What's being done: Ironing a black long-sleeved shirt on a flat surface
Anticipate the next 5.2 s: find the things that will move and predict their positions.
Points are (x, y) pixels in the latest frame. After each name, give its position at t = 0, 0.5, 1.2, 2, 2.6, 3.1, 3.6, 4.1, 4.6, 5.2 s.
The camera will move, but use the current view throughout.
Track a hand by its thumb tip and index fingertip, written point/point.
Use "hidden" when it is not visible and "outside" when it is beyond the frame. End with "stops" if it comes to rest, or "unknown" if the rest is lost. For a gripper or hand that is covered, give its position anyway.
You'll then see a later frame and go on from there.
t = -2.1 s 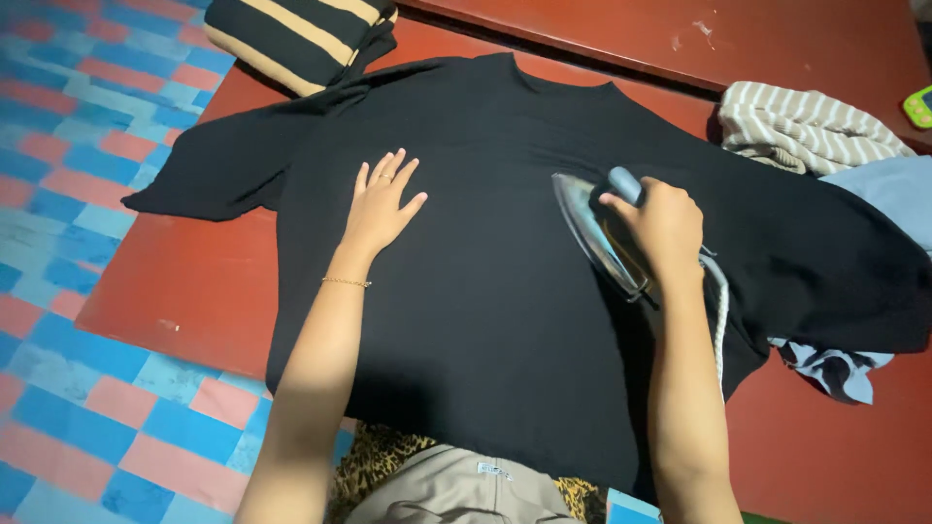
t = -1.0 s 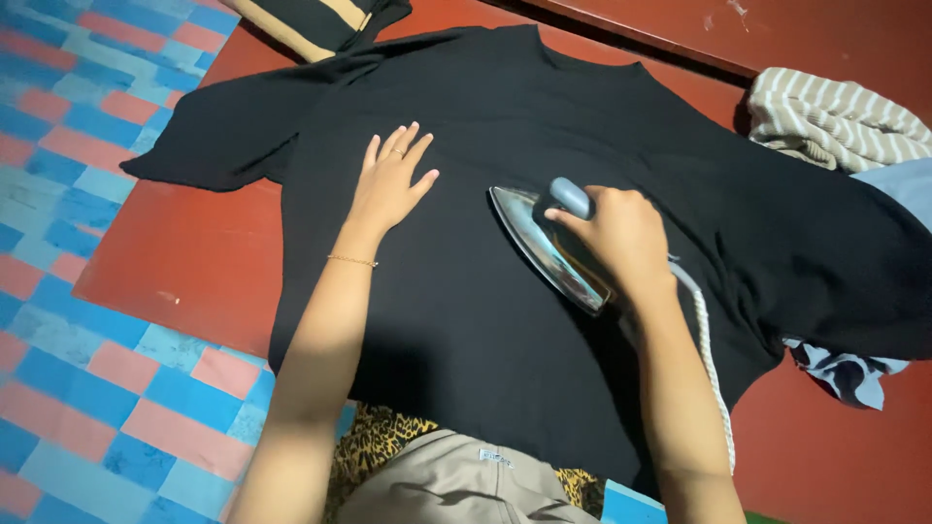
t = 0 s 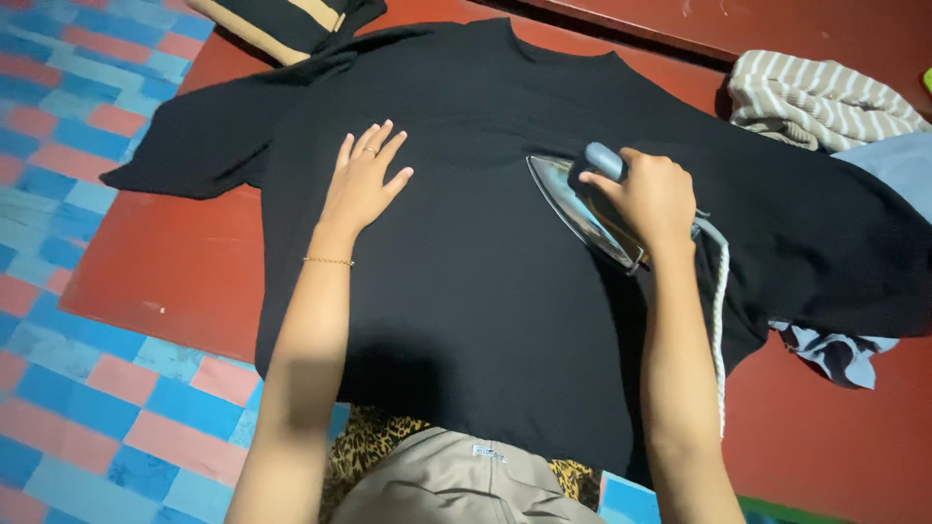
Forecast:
steel clothes iron with blue-grey handle: (597, 210) (594, 209) (596, 205) (595, 202) (594, 201) (592, 204) (592, 199) (607, 193) (616, 195) (590, 223)
left hand: (410, 171)/(404, 137) (410, 170)/(405, 136) (410, 170)/(405, 137) (557, 107)/(570, 95) (550, 113)/(557, 87) (530, 217)/(526, 166) (531, 215)/(527, 167) (532, 217)/(527, 171) (532, 217)/(528, 171) (475, 173)/(474, 143)
right hand: (585, 187)/(616, 180) (581, 186)/(614, 167) (586, 176)/(621, 162) (586, 177)/(620, 163) (585, 176)/(621, 166) (584, 175)/(622, 164) (585, 176)/(625, 169) (599, 163)/(640, 163) (610, 161)/(651, 160) (576, 203)/(607, 184)

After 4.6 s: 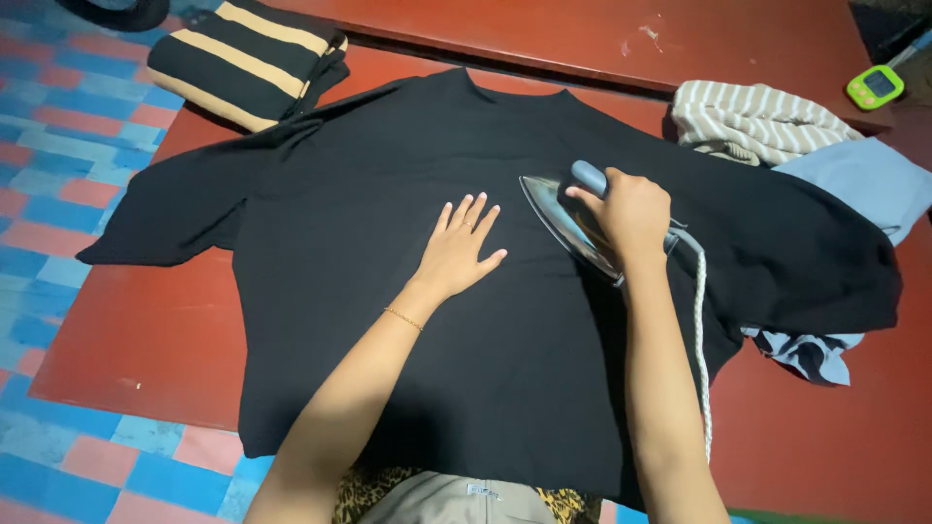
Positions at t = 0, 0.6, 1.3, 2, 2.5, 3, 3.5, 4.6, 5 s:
steel clothes iron with blue-grey handle: (582, 224) (560, 254) (538, 248) (600, 249) (598, 239) (568, 271) (589, 237) (582, 250) (566, 266)
left hand: (505, 253)/(497, 210) (446, 217)/(443, 188) (426, 207)/(424, 180) (426, 207)/(423, 179) (426, 207)/(423, 179) (426, 208)/(424, 179) (425, 207)/(423, 179) (444, 219)/(440, 187) (445, 218)/(441, 186)
right hand: (572, 194)/(609, 189) (544, 237)/(571, 216) (527, 222)/(560, 217) (585, 225)/(610, 213) (587, 213)/(614, 202) (564, 272)/(568, 248) (582, 216)/(604, 199) (577, 233)/(596, 219) (558, 251)/(572, 234)

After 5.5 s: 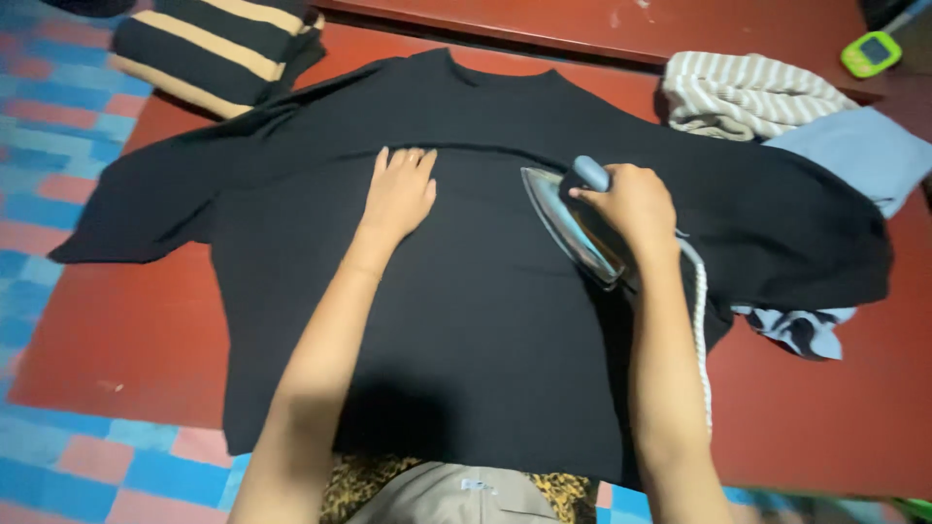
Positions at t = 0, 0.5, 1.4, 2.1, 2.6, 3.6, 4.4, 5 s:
steel clothes iron with blue-grey handle: (581, 223) (583, 220) (526, 255) (551, 239) (549, 238) (548, 239) (548, 244) (544, 249)
left hand: (442, 180)/(440, 152) (535, 118)/(537, 102) (327, 320)/(295, 279) (235, 318)/(216, 316) (198, 287)/(193, 286) (335, 320)/(298, 277) (407, 91)/(396, 62) (423, 283)/(418, 229)
right hand: (577, 199)/(600, 185) (574, 195)/(598, 195) (520, 240)/(535, 220) (553, 217)/(567, 198) (550, 215)/(568, 192) (549, 215)/(569, 193) (556, 222)/(564, 211) (533, 236)/(561, 215)

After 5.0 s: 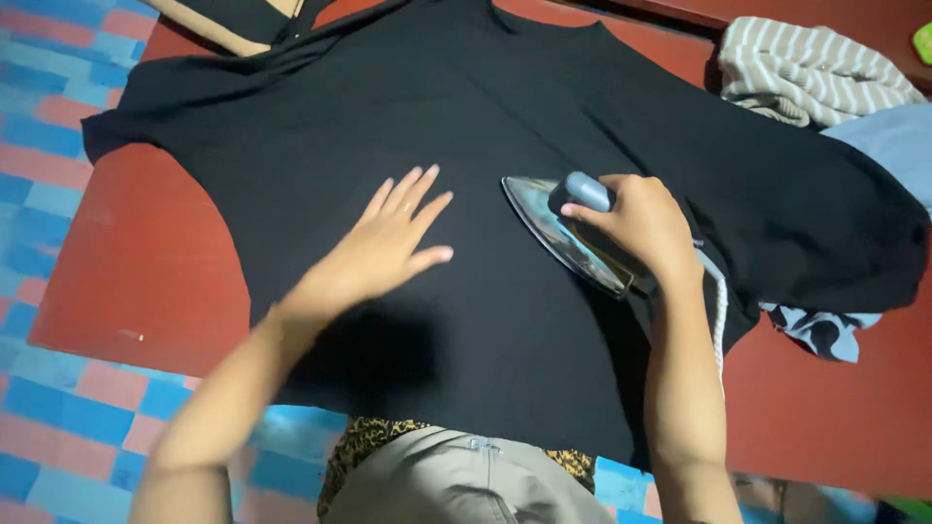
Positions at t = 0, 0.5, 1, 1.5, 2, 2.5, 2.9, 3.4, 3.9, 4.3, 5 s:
steel clothes iron with blue-grey handle: (575, 230) (540, 362) (683, 377) (684, 348) (698, 347) (677, 321) (680, 307) (679, 321) (667, 323) (657, 336) (672, 333)
left hand: (447, 254)/(444, 197) (459, 323)/(454, 276) (458, 329)/(448, 282) (591, 453)/(620, 393) (582, 454)/(620, 409) (562, 475)/(621, 449) (563, 479)/(622, 450) (680, 497)/(678, 496) (590, 455)/(641, 436) (582, 437)/(640, 451) (566, 434)/(636, 454)
right hand: (566, 217)/(597, 195) (538, 363)/(558, 329) (686, 355)/(714, 352) (696, 318)/(728, 321) (706, 324)/(736, 323) (684, 304)/(711, 297) (687, 285)/(717, 286) (680, 312)/(707, 299) (669, 334)/(699, 307) (660, 321)/(699, 316) (677, 330)/(702, 308)

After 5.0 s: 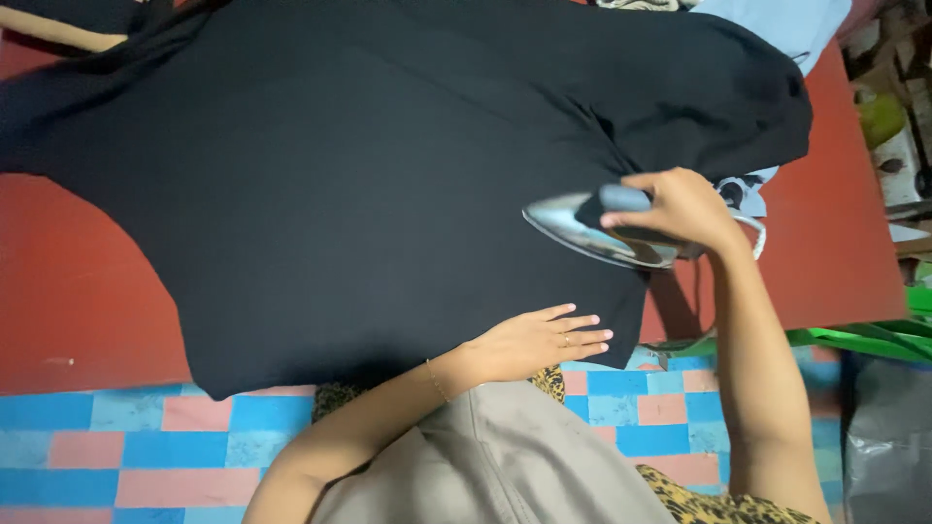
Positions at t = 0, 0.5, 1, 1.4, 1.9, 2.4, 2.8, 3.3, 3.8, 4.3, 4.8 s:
steel clothes iron with blue-grey handle: (607, 229) (611, 217) (609, 205) (564, 234) (586, 230) (587, 238) (491, 283) (570, 219) (581, 199) (572, 232) (559, 196)
left hand: (538, 351)/(601, 347) (548, 354)/(602, 348) (546, 346)/(577, 313) (461, 318)/(432, 258) (459, 315)/(432, 256) (441, 307)/(414, 256) (336, 275)/(303, 235) (325, 276)/(294, 235) (327, 275)/(296, 235) (464, 318)/(470, 279) (508, 367)/(528, 309)
right hand: (609, 222)/(629, 199) (607, 203)/(630, 177) (603, 186)/(630, 172) (562, 212)/(588, 198) (587, 221)/(608, 206) (590, 244)/(601, 223) (493, 293)/(497, 262) (563, 200)/(592, 183) (577, 177)/(606, 167) (572, 236)/(590, 203) (554, 178)/(581, 164)

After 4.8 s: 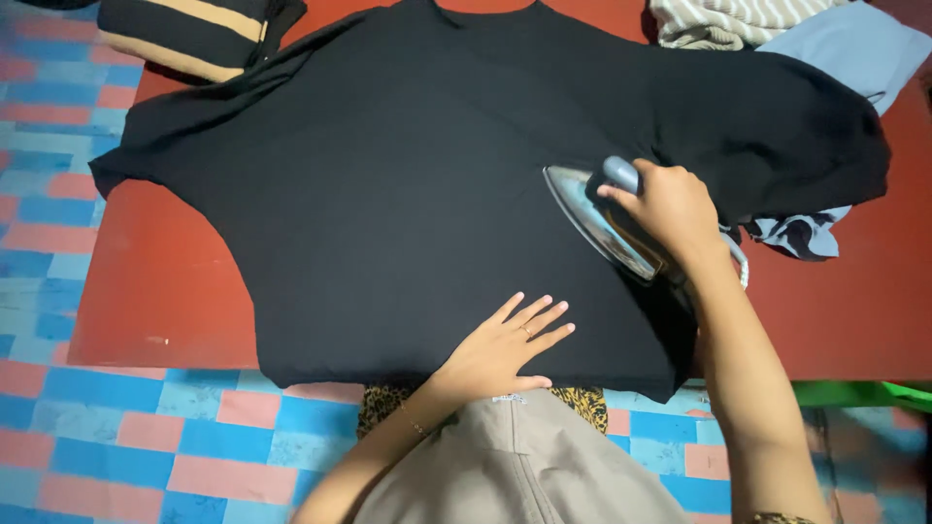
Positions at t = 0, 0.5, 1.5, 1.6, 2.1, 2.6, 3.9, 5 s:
steel clothes iron with blue-grey handle: (609, 218) (623, 194) (626, 195) (627, 181) (628, 171) (556, 200) (585, 173) (578, 169)
left hand: (549, 383)/(572, 327) (547, 384)/(574, 328) (509, 195)/(507, 151) (497, 195)/(493, 153) (494, 191)/(491, 154) (463, 164)/(446, 132) (461, 172)/(448, 133) (457, 174)/(446, 133)
right hand: (605, 201)/(632, 188) (618, 165)/(650, 159) (613, 178)/(637, 182) (615, 155)/(647, 151) (620, 142)/(654, 145) (546, 180)/(570, 165) (573, 149)/(592, 146) (564, 142)/(595, 136)

